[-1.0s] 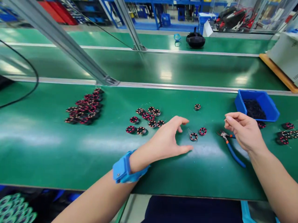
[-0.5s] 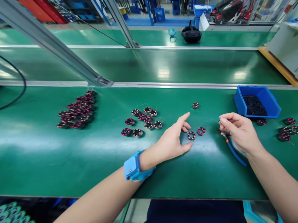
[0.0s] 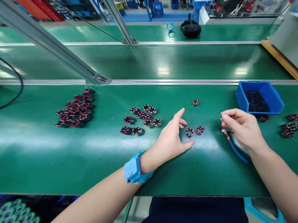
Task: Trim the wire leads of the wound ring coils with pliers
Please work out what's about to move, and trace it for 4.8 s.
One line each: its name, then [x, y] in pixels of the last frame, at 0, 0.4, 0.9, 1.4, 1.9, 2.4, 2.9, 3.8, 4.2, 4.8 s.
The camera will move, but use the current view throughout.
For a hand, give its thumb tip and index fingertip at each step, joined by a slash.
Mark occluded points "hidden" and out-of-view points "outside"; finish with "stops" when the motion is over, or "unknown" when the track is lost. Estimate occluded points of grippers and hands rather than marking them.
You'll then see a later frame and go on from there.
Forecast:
black ring coil with copper windings: [189, 132] [190, 133] [179, 127] [174, 127] [173, 125] [174, 120] [176, 118] [191, 137] [190, 139] [193, 136]
left hand: [193, 141]/[185, 110] [193, 139]/[188, 130] [185, 136]/[188, 124] [183, 130]/[182, 120] [175, 131]/[170, 111] [177, 126]/[174, 103] [180, 124]/[169, 100] [192, 131]/[188, 127] [177, 118]/[173, 125] [190, 137]/[185, 128]
right hand: [221, 116]/[221, 116] [229, 112]/[228, 111] [246, 103]/[247, 101] [261, 96]/[260, 94] [221, 124]/[221, 119] [189, 144]/[181, 131] [187, 138]/[185, 124] [190, 139]/[190, 133] [190, 141]/[189, 135] [195, 136]/[193, 133]

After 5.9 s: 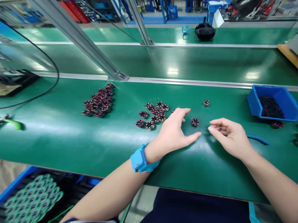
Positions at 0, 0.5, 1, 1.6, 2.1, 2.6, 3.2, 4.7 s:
black ring coil with pink windings: [195, 122] [205, 130] [206, 133] [207, 133] [209, 127] [203, 134] [205, 139] [200, 141]
blue and orange cutting pliers: [255, 138] [255, 138] [255, 138] [255, 138] [255, 138] [255, 138] [255, 138] [229, 132]
left hand: [198, 132]/[191, 109] [205, 138]/[208, 117] [193, 120]/[186, 130] [202, 124]/[193, 134] [210, 136]/[205, 123] [209, 131]/[206, 129] [213, 142]/[205, 138] [204, 142]/[207, 142]
right hand: [208, 129]/[209, 126] [203, 133]/[200, 129] [204, 135]/[202, 133] [205, 134]/[203, 133] [205, 129]/[207, 127] [202, 135]/[204, 128] [205, 132]/[207, 133] [231, 141]/[222, 134]

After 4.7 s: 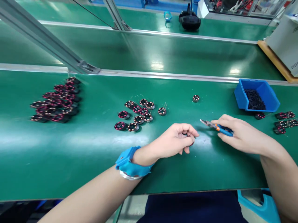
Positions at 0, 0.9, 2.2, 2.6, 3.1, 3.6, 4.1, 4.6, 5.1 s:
blue and orange cutting pliers: [219, 128] [216, 139] [216, 137] [216, 137] [218, 135] [213, 141] [212, 141] [212, 140] [220, 121]
left hand: [195, 140]/[198, 139] [197, 143]/[197, 141] [197, 143]/[200, 139] [196, 143]/[199, 140] [198, 142]/[200, 138] [199, 141]/[199, 139] [199, 141]/[200, 140] [199, 141]/[200, 140] [197, 137]/[194, 132]
right hand: [221, 135]/[212, 130] [220, 146]/[209, 135] [218, 144]/[210, 135] [218, 144]/[210, 140] [216, 142]/[213, 142] [211, 146]/[221, 155] [210, 145]/[220, 154] [210, 144]/[220, 154] [217, 126]/[220, 132]

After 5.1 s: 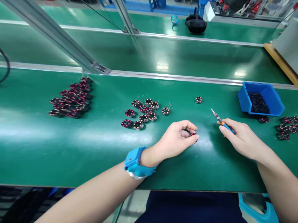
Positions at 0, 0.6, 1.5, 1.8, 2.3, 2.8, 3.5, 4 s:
black ring coil with pink windings: [194, 136] [169, 110] [171, 109] [167, 110] stops
black ring coil with copper windings: [199, 100] [199, 100] [199, 100] [199, 100] [207, 134] [205, 136] [205, 128] [204, 129]
blue and orange cutting pliers: [223, 123] [227, 120] [228, 119] [225, 119] [219, 121] stops
left hand: [200, 137]/[197, 133] [203, 111]/[193, 92] [170, 112]/[172, 106] [195, 130]/[194, 111] [215, 145]/[206, 135] [208, 125]/[199, 132] [213, 137]/[207, 126] [207, 135]/[207, 128]
right hand: [219, 128]/[222, 134] [224, 122]/[224, 129] [220, 125]/[218, 124] [218, 124]/[216, 125] [207, 134]/[210, 129] [204, 137]/[208, 130] [205, 129]/[207, 125] [206, 134]/[209, 127]

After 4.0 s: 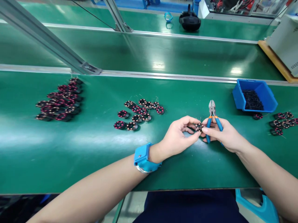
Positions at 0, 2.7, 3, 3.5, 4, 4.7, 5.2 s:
bunch of pink and copper ring coils: [135, 114] [109, 115] [115, 111] [129, 118] [129, 120] [126, 118] [123, 112]
left hand: [201, 134]/[202, 126] [134, 138]/[110, 91] [130, 132]/[115, 87] [137, 131]/[131, 103] [139, 128]/[135, 110] [139, 129]/[136, 106] [138, 121]/[137, 108]
right hand: [200, 133]/[203, 125] [148, 124]/[151, 95] [131, 119]/[126, 92] [148, 123]/[138, 102] [142, 122]/[138, 113] [144, 123]/[144, 111] [143, 118]/[146, 110]

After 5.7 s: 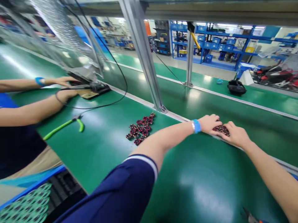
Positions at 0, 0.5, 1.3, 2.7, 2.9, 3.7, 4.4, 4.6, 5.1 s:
bunch of pink and copper ring coils: [222, 130] [195, 114] stops
bunch of pink and black ring coils: [138, 132] [138, 132] [146, 142] [197, 148] [217, 132] [223, 122] stops
left hand: [220, 135]/[220, 126] [205, 143]/[207, 115] [151, 152]/[146, 128] [196, 153]/[197, 147] [216, 136]/[216, 132] [204, 162]/[203, 140] [216, 173]/[212, 150] [235, 212]/[238, 186] outside
right hand: [220, 134]/[223, 128] [220, 132]/[225, 119] [140, 151]/[147, 132] [197, 152]/[199, 144] [216, 135]/[218, 129] [266, 220]/[269, 198] [255, 221]/[257, 216] outside outside

